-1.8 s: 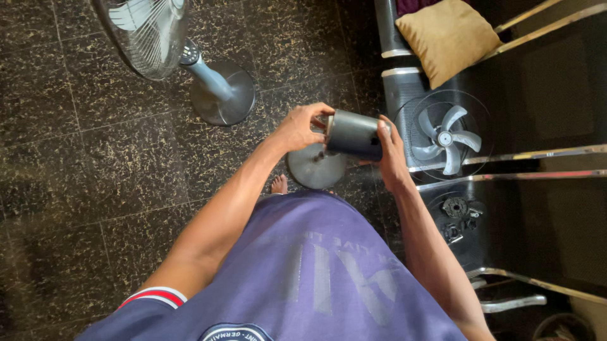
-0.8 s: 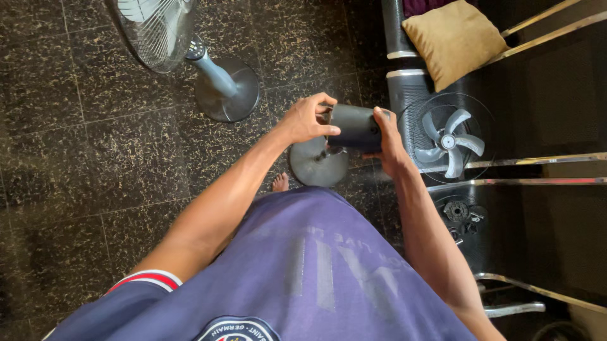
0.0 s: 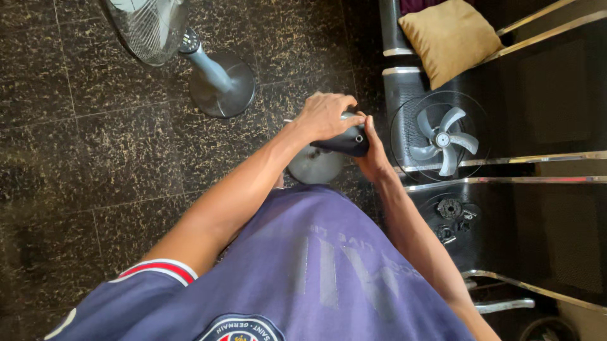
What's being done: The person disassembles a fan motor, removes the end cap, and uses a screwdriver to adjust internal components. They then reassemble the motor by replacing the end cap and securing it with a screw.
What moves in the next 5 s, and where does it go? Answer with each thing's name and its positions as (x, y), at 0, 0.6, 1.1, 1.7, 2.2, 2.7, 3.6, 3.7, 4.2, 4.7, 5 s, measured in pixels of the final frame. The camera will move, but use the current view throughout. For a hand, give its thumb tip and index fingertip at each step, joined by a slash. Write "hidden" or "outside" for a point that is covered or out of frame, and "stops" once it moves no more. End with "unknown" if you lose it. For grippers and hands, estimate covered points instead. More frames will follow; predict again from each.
grey fan motor on pedestal stand: (343, 135) (339, 127) (346, 129) (357, 121) (349, 116) (343, 122) (360, 122) (360, 126) stops
left hand: (362, 119)/(352, 107) (347, 101)/(340, 101) (293, 114)/(309, 114) (318, 123)/(324, 114) (332, 150)/(330, 136) (333, 104)/(324, 104) (348, 121)/(343, 98) (346, 118)/(339, 101) (337, 165)/(333, 167) (422, 214)/(431, 203) (444, 248)/(449, 239)
right hand: (372, 117)/(351, 111) (379, 117)/(347, 113) (380, 130)/(361, 123) (394, 112)/(377, 109) (372, 86)/(356, 103) (367, 122)/(357, 119) (375, 129)/(379, 114) (379, 136)/(374, 122) (406, 176)/(398, 174) (444, 224)/(437, 220) (481, 291)/(465, 276)

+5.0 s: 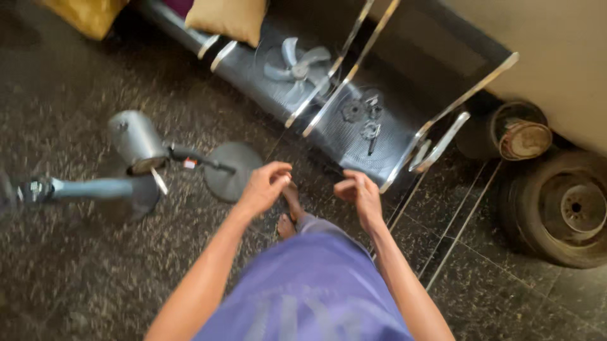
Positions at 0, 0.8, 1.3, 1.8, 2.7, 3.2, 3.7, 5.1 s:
round perforated motor end cap: (353, 111) (353, 111) (353, 111) (348, 124) (297, 153) (200, 235) (160, 235) (134, 219)
left hand: (288, 178)/(289, 167) (340, 168)/(337, 162) (327, 142)/(325, 139) (329, 152)/(327, 150) (291, 187)/(272, 164) (211, 242)/(193, 226) (178, 243)/(155, 220) (156, 230)/(144, 206)
right hand: (358, 175)/(345, 173) (382, 171)/(379, 169) (363, 144)/(361, 143) (352, 129)/(355, 123) (306, 163)/(312, 146) (218, 235)/(222, 207) (188, 237)/(187, 207) (165, 223)/(171, 194)

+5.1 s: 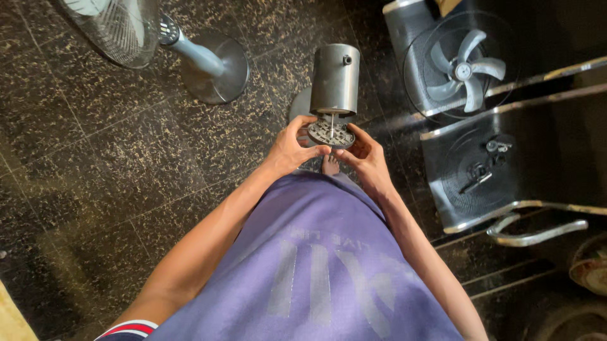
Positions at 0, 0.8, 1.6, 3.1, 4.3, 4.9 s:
round perforated motor end cap: (331, 134) (335, 123) (332, 118) stops
left hand: (329, 152)/(314, 119) (316, 125)/(308, 119) (308, 118)/(308, 109) (325, 131)/(315, 62) (331, 131)/(331, 55) (331, 129)/(329, 50)
right hand: (338, 151)/(348, 124) (350, 128)/(343, 123) (350, 119)/(356, 104) (345, 122)/(350, 113) (347, 123)/(355, 105) (338, 136)/(356, 46)

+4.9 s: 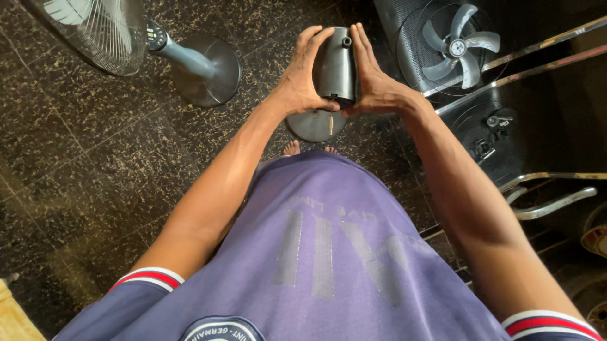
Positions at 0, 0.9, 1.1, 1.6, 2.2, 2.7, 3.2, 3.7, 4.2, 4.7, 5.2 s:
grey fan motor on pedestal stand: (337, 64) (325, 63) (325, 51) (302, 26) (258, 7) (239, 4) (231, 9) (229, 6) (224, 5) outside (239, 0)
round perforated motor end cap: (336, 100) (327, 99) (329, 87) (315, 52) (278, 28) (261, 23) (254, 23) (249, 20) (245, 18) (253, 17) (261, 18)
left hand: (337, 112)/(331, 30) (332, 107)/(326, 29) (333, 92)/(325, 15) (320, 52)/outside (279, 19)/outside (262, 12)/outside (254, 8)/outside (251, 4)/outside (247, 4)/outside (260, 7)/outside (259, 6)/outside
right hand: (344, 119)/(358, 24) (334, 115)/(339, 23) (331, 103)/(326, 47) (326, 50)/(312, 48) (291, 13)/(283, 29) (275, 8)/(268, 24) (271, 2)/(257, 14) outside/(253, 11) outside/(252, 14) outside outside/(253, 1)

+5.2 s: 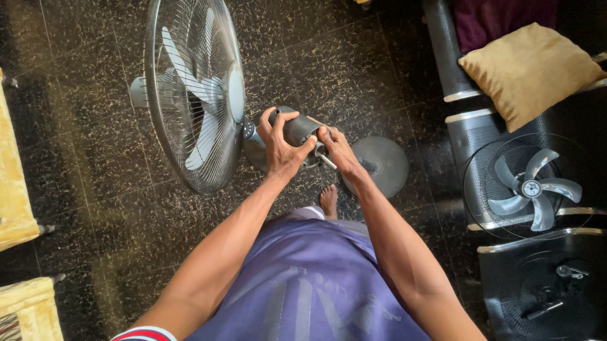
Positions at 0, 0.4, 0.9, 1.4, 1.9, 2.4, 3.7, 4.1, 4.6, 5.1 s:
grey fan motor on pedestal stand: (298, 130) (298, 135) (301, 146) (296, 147) (305, 151) (304, 151) (341, 116) (330, 102) (331, 98) (335, 93)
round perforated motor end cap: (314, 147) (311, 151) (309, 163) (303, 168) (306, 179) (305, 178) (355, 131) (348, 107) stops
left hand: (315, 141)/(296, 117) (309, 144)/(292, 119) (318, 153)/(295, 121) (311, 160)/(300, 130) (307, 182)/(316, 131) (308, 179)/(311, 134) (360, 156)/(313, 97) (353, 127)/(300, 89) (356, 126)/(299, 87) (353, 125)/(309, 77)
right hand: (321, 127)/(311, 121) (321, 135)/(312, 136) (319, 157)/(313, 127) (311, 168)/(306, 142) (313, 191)/(318, 118) (314, 188)/(310, 119) (364, 134)/(357, 124) (357, 127)/(356, 121) (354, 121)/(336, 111) (354, 116)/(363, 91)

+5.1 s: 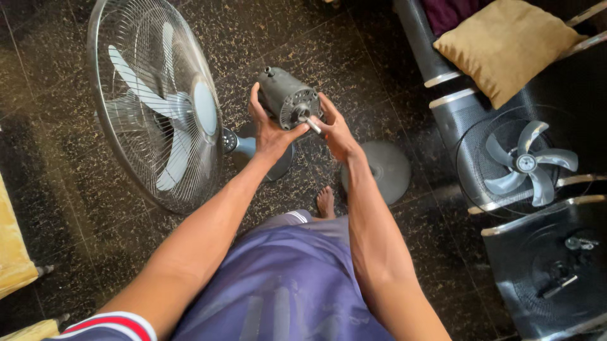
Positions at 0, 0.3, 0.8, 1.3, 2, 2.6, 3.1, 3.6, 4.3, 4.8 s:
grey fan motor on pedestal stand: (287, 98) (284, 97) (278, 89) (284, 91) (290, 92) (344, 126) (400, 149) (417, 160) (409, 172) (401, 170)
round perforated motor end cap: (300, 111) (292, 114) (288, 105) (293, 106) (301, 109) (353, 153) (407, 176) (425, 186) (425, 187) (408, 178)
left hand: (308, 127)/(256, 84) (299, 133)/(256, 76) (296, 123)/(250, 70) (306, 132)/(250, 71) (309, 128)/(259, 70) (345, 174)/(310, 99) (398, 188)/(397, 124) (409, 188)/(408, 134) (416, 194)/(397, 145) (419, 201)/(445, 188)
right hand: (309, 117)/(319, 92) (306, 133)/(303, 88) (298, 119)/(293, 97) (306, 123)/(315, 95) (310, 118)/(305, 110) (356, 161)/(351, 149) (401, 179)/(400, 164) (429, 189)/(409, 181) (432, 190)/(431, 179) (422, 183)/(418, 172)

